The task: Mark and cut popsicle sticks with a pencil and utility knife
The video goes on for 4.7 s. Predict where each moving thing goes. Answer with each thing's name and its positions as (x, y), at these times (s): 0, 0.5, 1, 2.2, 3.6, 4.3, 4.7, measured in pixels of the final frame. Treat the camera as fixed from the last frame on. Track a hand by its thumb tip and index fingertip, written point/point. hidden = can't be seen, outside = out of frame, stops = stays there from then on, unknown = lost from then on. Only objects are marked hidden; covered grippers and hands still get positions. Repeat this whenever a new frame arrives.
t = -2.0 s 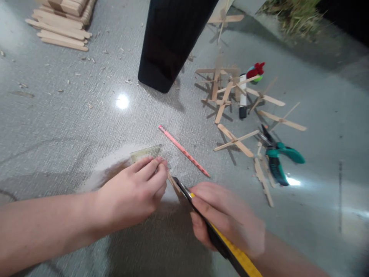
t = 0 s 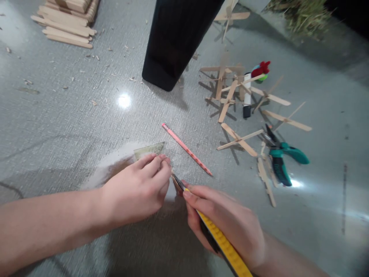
yellow and black utility knife: (214, 233) hidden hidden (218, 230) (208, 233) (173, 192) (176, 207)
wooden popsicle stick: (173, 176) (172, 175) (174, 179) (173, 181) hidden (182, 183) (196, 194)
left hand: (164, 186)/(166, 174) (164, 185)/(166, 174) (164, 182)/(167, 172) (158, 168)/(157, 179) (165, 165)/(162, 174) (168, 170)/(160, 179) (177, 180)/(179, 194)

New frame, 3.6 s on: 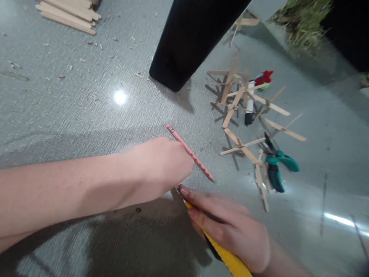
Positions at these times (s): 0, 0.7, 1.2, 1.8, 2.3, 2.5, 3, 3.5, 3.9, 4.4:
yellow and black utility knife: (218, 246) (175, 196) (177, 213) (180, 198) (294, 236) (303, 232) (299, 238) (261, 233) (258, 231) (255, 232)
wooden popsicle stick: hidden (188, 189) (207, 203) (182, 182) (197, 161) (190, 167) (182, 188) (186, 184) stops
left hand: (167, 169)/(165, 179) (173, 174)/(163, 184) (186, 187)/(188, 202) (176, 170)/(173, 182) (178, 172)/(197, 170) (187, 204)/(188, 187) (182, 173)/(180, 176) (184, 169)/(176, 174) (183, 171)/(175, 176) (184, 170)/(175, 177)
right hand: (192, 206)/(177, 187) (191, 247)/(177, 229) (184, 235)/(173, 239) (190, 230)/(184, 233) (249, 207)/(256, 205) (250, 198)/(251, 190) (231, 195)/(239, 193) (205, 195)/(205, 193) (204, 195)/(200, 195) (206, 194)/(200, 194)

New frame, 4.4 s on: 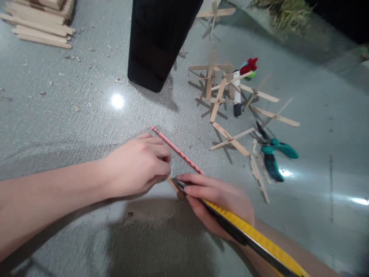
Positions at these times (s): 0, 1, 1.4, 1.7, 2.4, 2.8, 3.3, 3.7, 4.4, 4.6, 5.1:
yellow and black utility knife: (239, 229) (222, 231) (217, 238) (221, 235) (216, 240) (214, 240) (216, 242) (226, 239) stops
left hand: (171, 172)/(164, 179) (169, 173)/(163, 179) (163, 171)/(159, 181) (154, 168)/(158, 176) (157, 167)/(159, 179) (156, 169)/(158, 180) (156, 171)/(159, 181) (157, 171)/(157, 182) (158, 171)/(161, 180) stops
right hand: (194, 194)/(186, 194) (188, 194)/(178, 191) (187, 197)/(175, 194) (186, 194)/(175, 194) (188, 205)/(177, 203) (188, 207)/(171, 197) (193, 209)/(176, 202) (190, 198)/(180, 200) (186, 197)/(179, 200) stops

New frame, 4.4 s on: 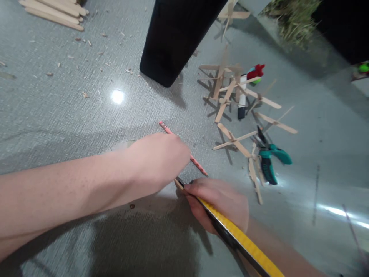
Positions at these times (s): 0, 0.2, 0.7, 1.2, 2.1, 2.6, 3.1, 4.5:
yellow and black utility knife: (229, 232) (230, 231) (229, 231) (225, 234) (227, 235) (251, 237) (232, 235) (205, 247)
right hand: (190, 192)/(184, 194) (191, 193)/(185, 195) (190, 193)/(183, 195) (191, 201)/(181, 195) (200, 207)/(184, 200) (208, 199)/(197, 199) (197, 198)/(191, 195) (184, 197)/(177, 199)

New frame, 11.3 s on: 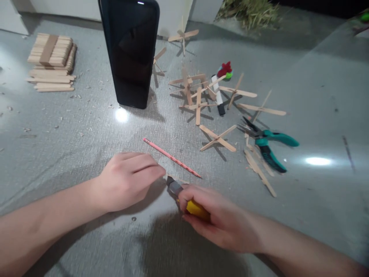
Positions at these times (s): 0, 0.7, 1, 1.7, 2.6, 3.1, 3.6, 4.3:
yellow and black utility knife: (195, 207) (195, 226) (220, 227) (232, 228) (224, 216) (225, 217) (214, 221) (212, 231)
wooden popsicle stick: (166, 177) (167, 156) (172, 167) (175, 178) (170, 177) (170, 176) (170, 175) (173, 177)
left hand: (149, 169)/(163, 176) (153, 157)/(160, 156) (158, 166)/(164, 169) (163, 170)/(167, 175) (159, 169)/(160, 180) (158, 168)/(162, 177) (157, 166)/(161, 177) (167, 173)/(165, 177)
right hand: (189, 212)/(187, 215) (207, 232)/(178, 220) (209, 244)/(198, 211) (191, 196)/(182, 192) (185, 189)/(176, 186) (187, 189)/(176, 187) (182, 192)/(170, 193) (180, 196)/(177, 202)

